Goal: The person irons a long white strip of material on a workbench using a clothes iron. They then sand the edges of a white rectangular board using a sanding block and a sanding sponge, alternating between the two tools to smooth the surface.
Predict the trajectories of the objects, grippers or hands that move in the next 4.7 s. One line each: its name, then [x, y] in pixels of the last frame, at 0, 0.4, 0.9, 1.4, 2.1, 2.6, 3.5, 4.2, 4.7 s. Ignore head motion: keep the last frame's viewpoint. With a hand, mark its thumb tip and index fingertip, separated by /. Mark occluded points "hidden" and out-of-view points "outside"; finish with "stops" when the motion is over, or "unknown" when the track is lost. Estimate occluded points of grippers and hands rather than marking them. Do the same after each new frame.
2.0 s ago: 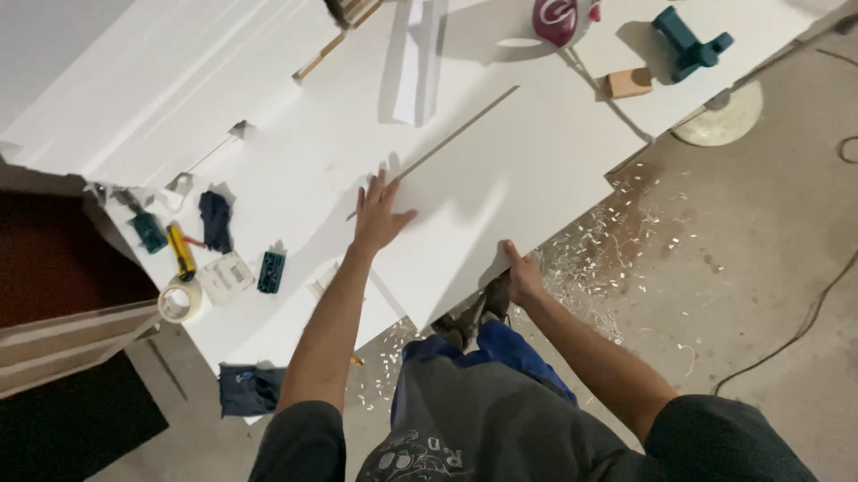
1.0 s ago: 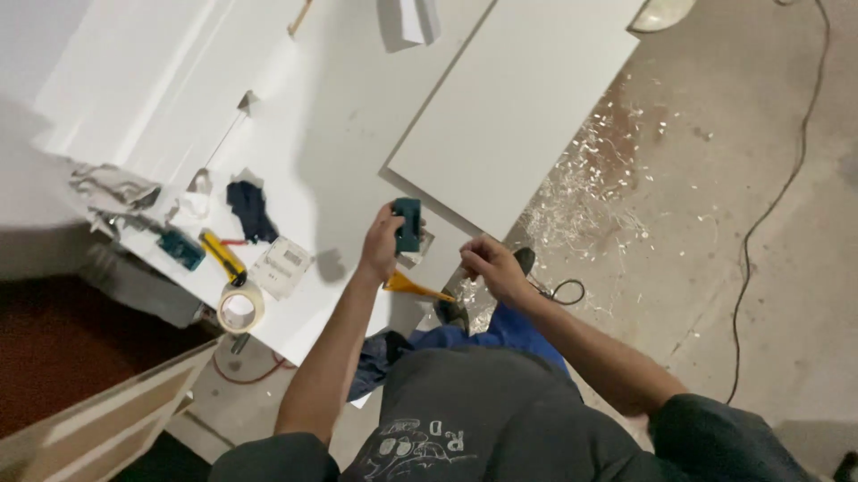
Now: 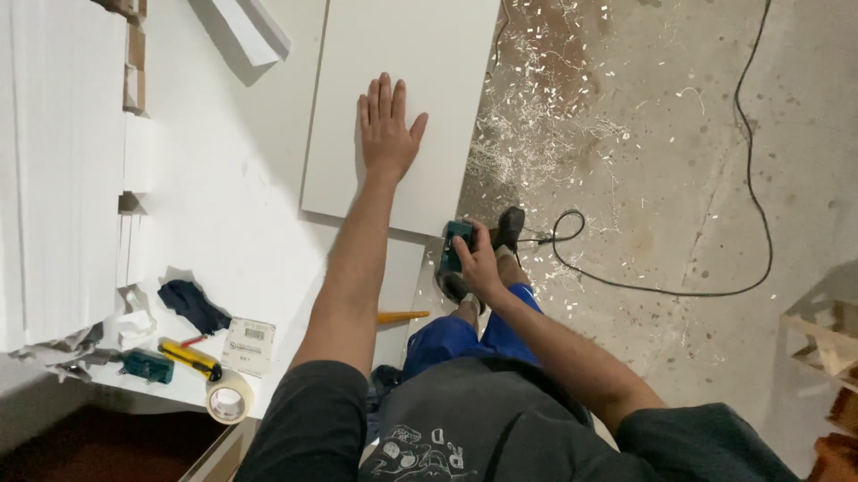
teal edge trimmer: [456, 246] [457, 227] [490, 56] outside outside stops
wooden sanding block: outside outside outside outside outside outside [458, 294] [471, 308] [442, 316]
piece of sandpaper with printed back: [355, 272] [355, 272] [355, 272] [355, 272] hidden hidden [350, 268] [445, 298] [435, 321]
left hand: [424, 114]/[399, 80] [426, 117]/[401, 83] [425, 114]/[408, 82] [425, 104]/[412, 72] [424, 101]/[413, 76] [424, 107]/[411, 79] [341, 270]/[312, 264] [441, 330]/[443, 325] [451, 325]/[440, 299]
right hand: [456, 239]/[463, 221] [459, 217]/[468, 200] [488, 48]/[496, 38] outside outside outside [459, 313]/[457, 282] [446, 316]/[463, 279] [453, 328]/[447, 310]

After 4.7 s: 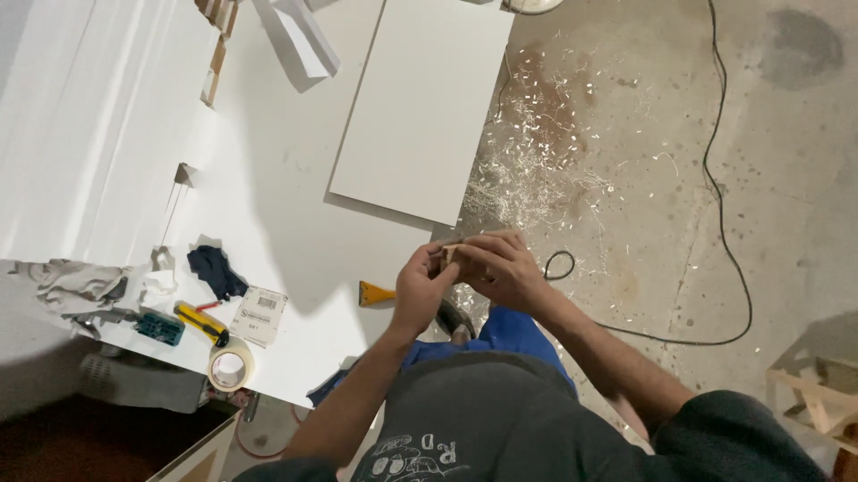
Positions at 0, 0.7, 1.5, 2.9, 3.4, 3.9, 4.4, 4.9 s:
wooden sanding block: [453, 254] [479, 202] [459, 214] [498, 74] [515, 23] [471, 167] [461, 189] [478, 134]
piece of sandpaper with printed back: [448, 252] [474, 200] [455, 212] hidden hidden hidden hidden hidden
left hand: [460, 262]/[452, 245] [475, 196]/[464, 187] [446, 117]/[427, 85] [458, 130]/[445, 91] [460, 131]/[450, 92] [457, 125]/[447, 91] stops
right hand: [460, 271]/[457, 249] [474, 211]/[478, 196] [454, 221]/[459, 207] [494, 71]/[497, 60] [508, 20]/[512, 9] [465, 166]/[465, 152] [461, 190]/[459, 181] [470, 133]/[473, 123]

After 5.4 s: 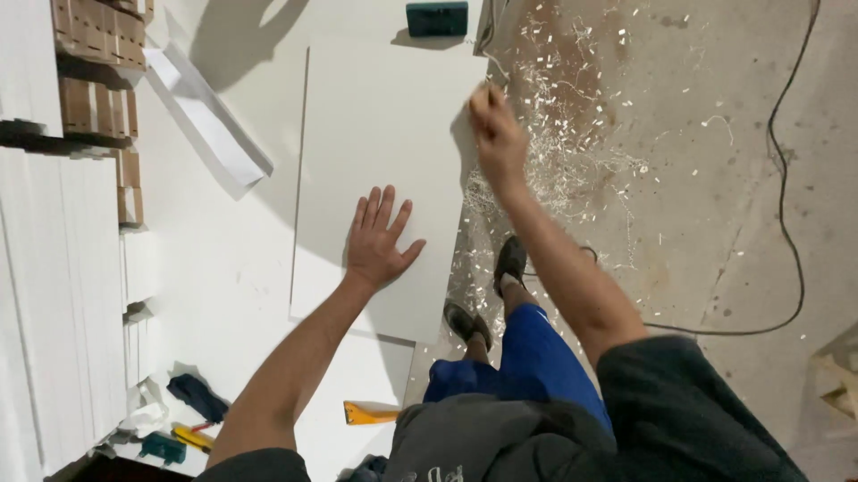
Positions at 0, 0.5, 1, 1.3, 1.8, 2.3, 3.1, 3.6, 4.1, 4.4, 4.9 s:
wooden sanding block: [480, 98] [463, 196] [374, 374] stops
orange-yellow scraper: [370, 415] [370, 415] [370, 415] [364, 417] [421, 378] [424, 367] [452, 229] [474, 118] [544, 138] [512, 252] [389, 409]
left hand: [424, 238]/[409, 203] [421, 240]/[409, 207] [416, 239]/[406, 208] [417, 237]/[409, 209] [417, 235]/[408, 206] [417, 237]/[408, 207] [421, 230]/[412, 199] [420, 229]/[412, 198] [421, 226]/[414, 198] [454, 228]/[457, 221] [305, 376]/[309, 370]
right hand: [472, 110]/[466, 105] [457, 213]/[454, 199] [364, 395]/[360, 392] [371, 426]/[371, 403] [421, 373]/[414, 373] [423, 360]/[416, 363] [452, 220]/[445, 225] [474, 109]/[467, 114] [543, 139]/[536, 136] [515, 261]/[507, 260] [400, 418]/[385, 404]

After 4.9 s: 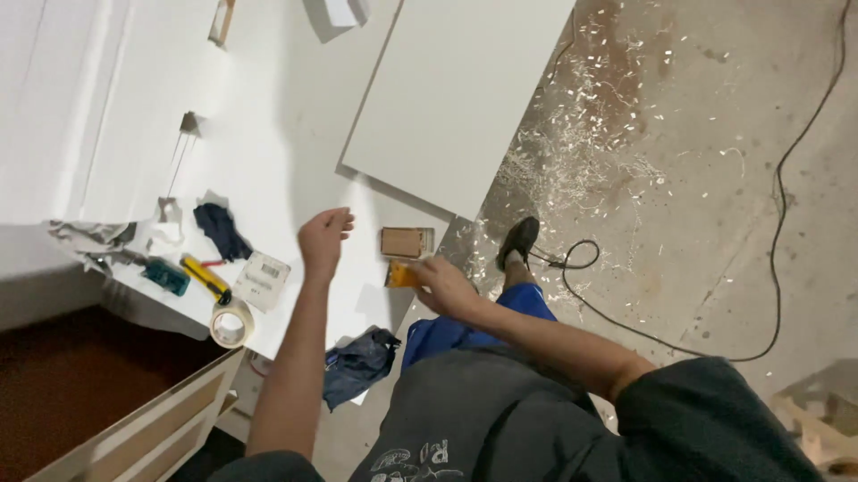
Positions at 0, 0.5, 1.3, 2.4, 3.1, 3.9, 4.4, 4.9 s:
wooden sanding block: [401, 242] [395, 240] [486, 211] [543, 79] [578, 5] [568, 18] [556, 24] [489, 169]
piece of sandpaper with printed back: [422, 242] [412, 240] [483, 209] [537, 78] hidden hidden hidden [488, 161]
orange-yellow scraper: [409, 276] [388, 285] stops
left hand: [345, 212]/[347, 213] [304, 264]/[266, 251] [489, 106]/[475, 68] [491, 111]/[489, 76] [493, 111]/[493, 72] [495, 108]/[495, 73] [493, 107]/[494, 74] [488, 103]/[490, 77]
right hand: [417, 289]/[408, 268] [383, 256]/[381, 240] [478, 225]/[488, 210] [536, 85]/[547, 67] [562, 12]/outside [575, 3]/[558, 16] [563, 24]/[569, 7] [480, 179]/[487, 160]

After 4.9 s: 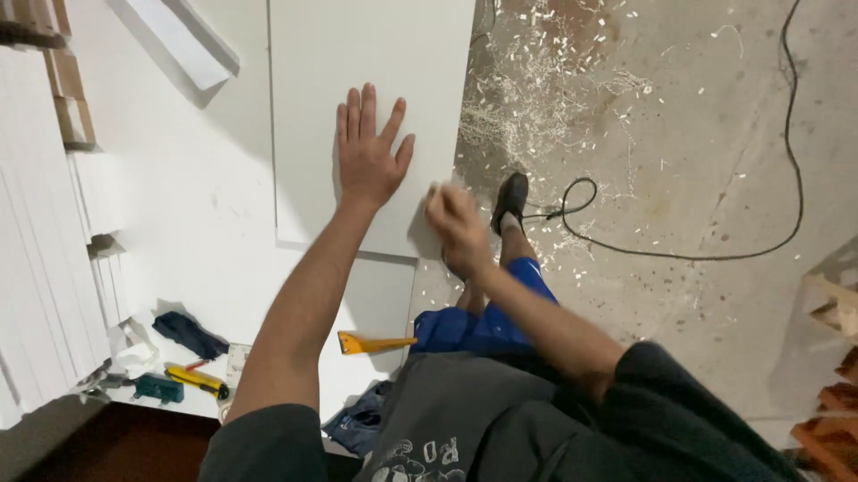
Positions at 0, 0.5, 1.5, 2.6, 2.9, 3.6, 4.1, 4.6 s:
wooden sanding block: [437, 201] [433, 217] outside [385, 288] [393, 287] stops
piece of sandpaper with printed back: [433, 194] [429, 211] outside [423, 229] [417, 285] stops
left hand: [411, 132]/[403, 101] [411, 131]/[404, 98] [404, 135]/[393, 100] [375, 127]/[374, 97] [372, 129]/[366, 101] stops
right hand: [429, 221]/[428, 205] [430, 236]/[423, 224] outside [372, 307]/[370, 293] [409, 180]/[412, 130] outside [424, 159]/[444, 144] [464, 243]/[468, 263]

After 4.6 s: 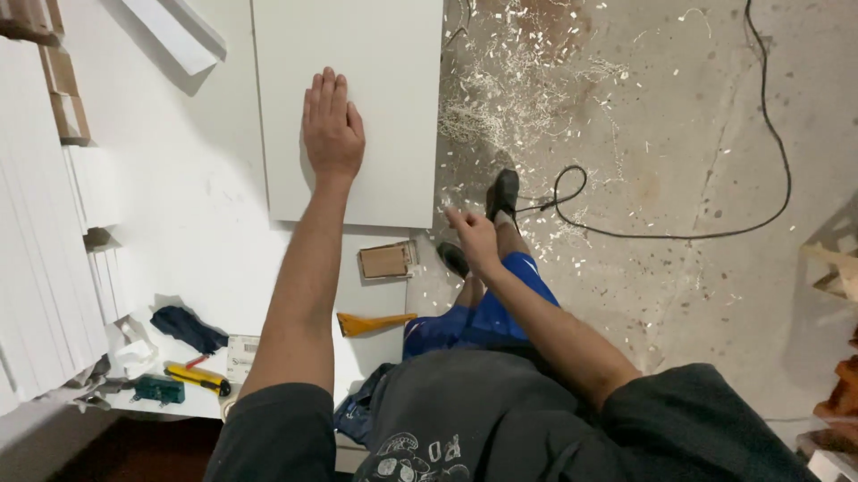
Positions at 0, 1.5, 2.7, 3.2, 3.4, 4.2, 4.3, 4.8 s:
wooden sanding block: [383, 261] [431, 215] [370, 281] [374, 281] [374, 281] [422, 204] [421, 199] [418, 197]
piece of sandpaper with printed back: [408, 257] [424, 215] hidden [399, 275] [399, 275] [415, 204] [414, 199] [411, 197]
right hand: [449, 210]/[456, 231] [442, 229]/[432, 222] [375, 292]/[369, 279] [430, 215]/[428, 213] [433, 212]/[430, 216] [426, 221]/[418, 209] [431, 212]/[422, 205] [428, 211]/[418, 203]

